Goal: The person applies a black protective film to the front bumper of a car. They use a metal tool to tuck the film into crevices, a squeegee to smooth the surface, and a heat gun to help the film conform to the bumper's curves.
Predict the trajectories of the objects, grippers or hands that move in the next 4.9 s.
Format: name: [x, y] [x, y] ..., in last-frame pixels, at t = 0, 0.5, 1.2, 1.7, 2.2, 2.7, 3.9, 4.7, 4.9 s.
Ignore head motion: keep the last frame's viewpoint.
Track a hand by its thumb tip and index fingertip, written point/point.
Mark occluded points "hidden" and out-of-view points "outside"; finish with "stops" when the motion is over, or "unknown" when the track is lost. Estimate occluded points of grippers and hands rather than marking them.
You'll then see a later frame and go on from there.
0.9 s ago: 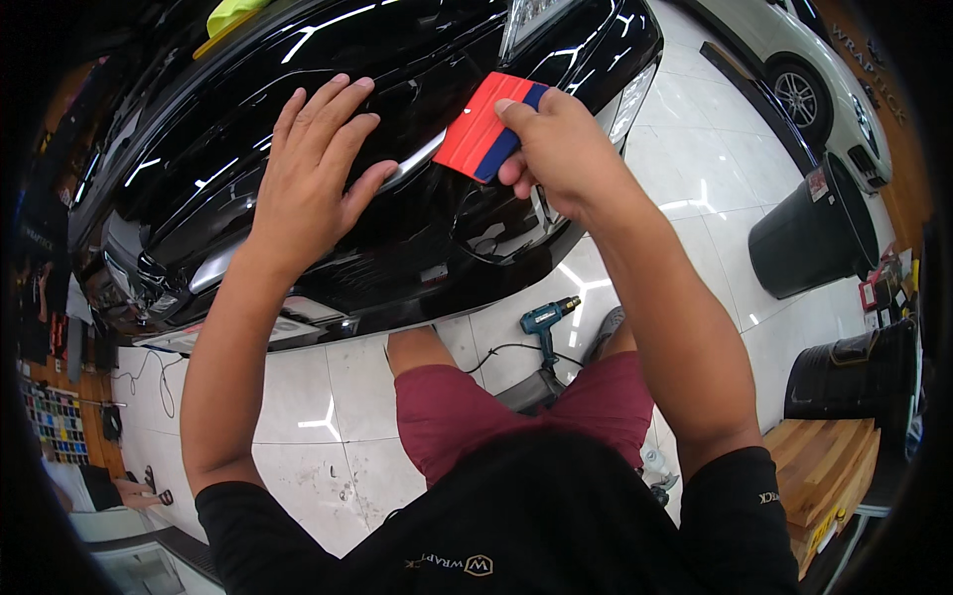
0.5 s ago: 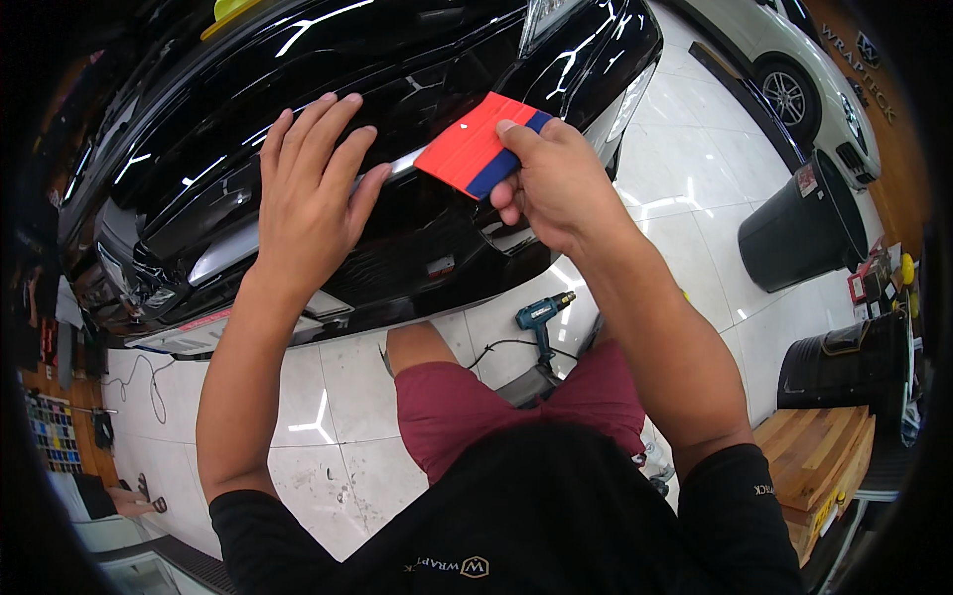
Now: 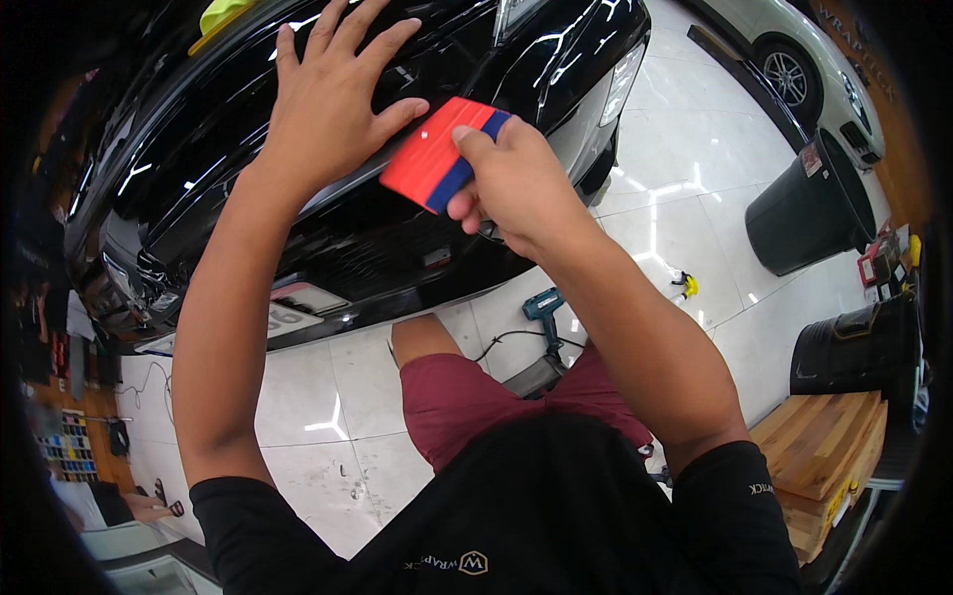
red squeegee with blue felt edge: [444, 155] [553, 90] [444, 42] [378, 172] [404, 129] [553, 50] outside [661, 94] [650, 97]
left hand: [406, 97]/[417, 21] [400, 112]/[414, 31] [340, 239]/[316, 197] [350, 239]/[331, 201] [303, 218]/[295, 182] [403, 109]/[393, 36] [325, 181]/[303, 118] [385, 129]/[369, 44] [396, 120]/[379, 39]
right hand: [461, 131]/[455, 151] [595, 79]/[568, 54] [449, 48]/[434, 29] [403, 139]/[402, 123] [439, 114]/[439, 104] [540, 55]/[517, 38] [514, 14]/outside [670, 95]/[661, 73] [661, 107]/[650, 82]

